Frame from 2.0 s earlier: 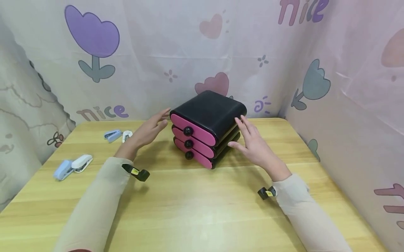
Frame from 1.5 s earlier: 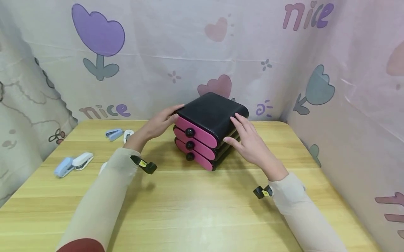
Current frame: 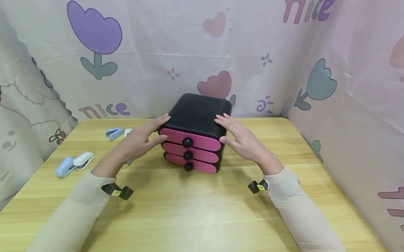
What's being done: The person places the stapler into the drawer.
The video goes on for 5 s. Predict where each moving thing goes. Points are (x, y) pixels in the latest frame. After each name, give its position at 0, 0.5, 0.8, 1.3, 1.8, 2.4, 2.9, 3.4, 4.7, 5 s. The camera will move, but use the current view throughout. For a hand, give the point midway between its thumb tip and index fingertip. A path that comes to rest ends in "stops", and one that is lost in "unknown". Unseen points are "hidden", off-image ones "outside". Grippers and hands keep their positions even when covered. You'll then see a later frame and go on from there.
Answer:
pink drawer with black knob: (189, 139) (188, 143) (188, 144) (188, 144) (188, 144) (189, 144) (189, 147) (188, 150) (190, 157) (189, 158)
left hand: (163, 128) (158, 135) (164, 139) (179, 156) (188, 158) (187, 148) (186, 151) (187, 161) (189, 181) (191, 185)

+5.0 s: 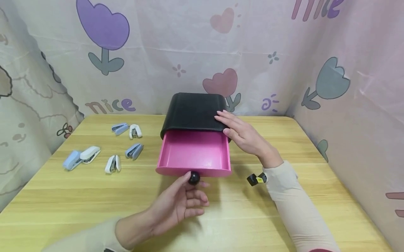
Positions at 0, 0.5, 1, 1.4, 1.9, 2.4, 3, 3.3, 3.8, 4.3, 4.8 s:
blue mini stapler: (134, 150) (134, 150) (134, 150) (134, 150) (134, 150) (134, 150) (135, 151) (135, 150) (135, 149) (138, 142) (141, 132)
left hand: (195, 181) (186, 185) (151, 153) (141, 137) (133, 135) (131, 142) (132, 146) (132, 148) (132, 150) (134, 142) (136, 132)

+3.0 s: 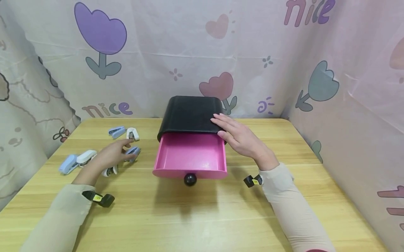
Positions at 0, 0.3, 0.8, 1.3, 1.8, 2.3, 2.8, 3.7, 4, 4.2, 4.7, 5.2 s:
blue mini stapler: (133, 153) (133, 152) (132, 152) (135, 144) (138, 135) (143, 133) (172, 140) (182, 144) (182, 141) (181, 140) stops
left hand: (129, 148) (130, 150) (129, 153) (132, 144) (134, 134) (139, 134) (166, 144) (179, 148) (174, 144) (172, 141) (164, 140) (140, 131)

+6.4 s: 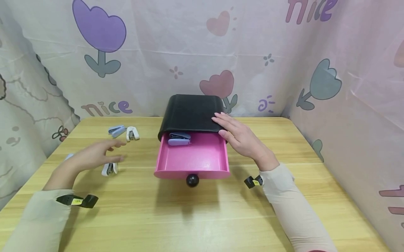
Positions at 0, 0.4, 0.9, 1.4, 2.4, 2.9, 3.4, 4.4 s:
white mini stapler: (110, 168) (110, 168) (109, 168) (109, 168) (115, 162) (118, 156) (120, 152) (126, 143)
left hand: (119, 151) (116, 158) (113, 159) (111, 162) (112, 161) (116, 156) (118, 152) (123, 144)

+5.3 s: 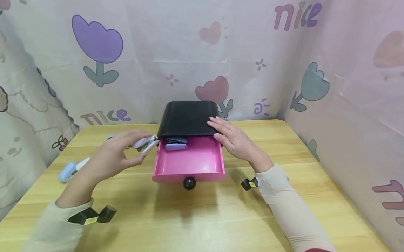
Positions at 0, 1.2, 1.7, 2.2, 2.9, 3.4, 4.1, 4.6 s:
white mini stapler: (146, 144) (198, 151) (201, 147) (199, 144) (196, 140) stops
left hand: (142, 147) (197, 157) (197, 152) (191, 153) (175, 149) (144, 142) (117, 136) (104, 140)

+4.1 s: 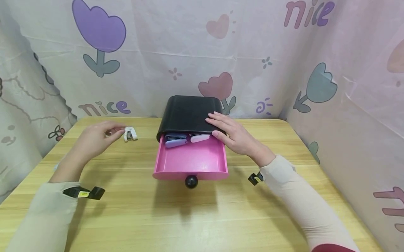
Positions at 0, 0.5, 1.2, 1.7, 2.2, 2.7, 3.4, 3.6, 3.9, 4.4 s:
blue mini stapler: (56, 167) (56, 167) (56, 167) (56, 167) (56, 167) (69, 159) (66, 165) (66, 165) (67, 165) (65, 158)
left hand: (118, 130) (103, 134) (84, 149) (75, 154) (75, 158) (72, 159) (59, 162) unknown

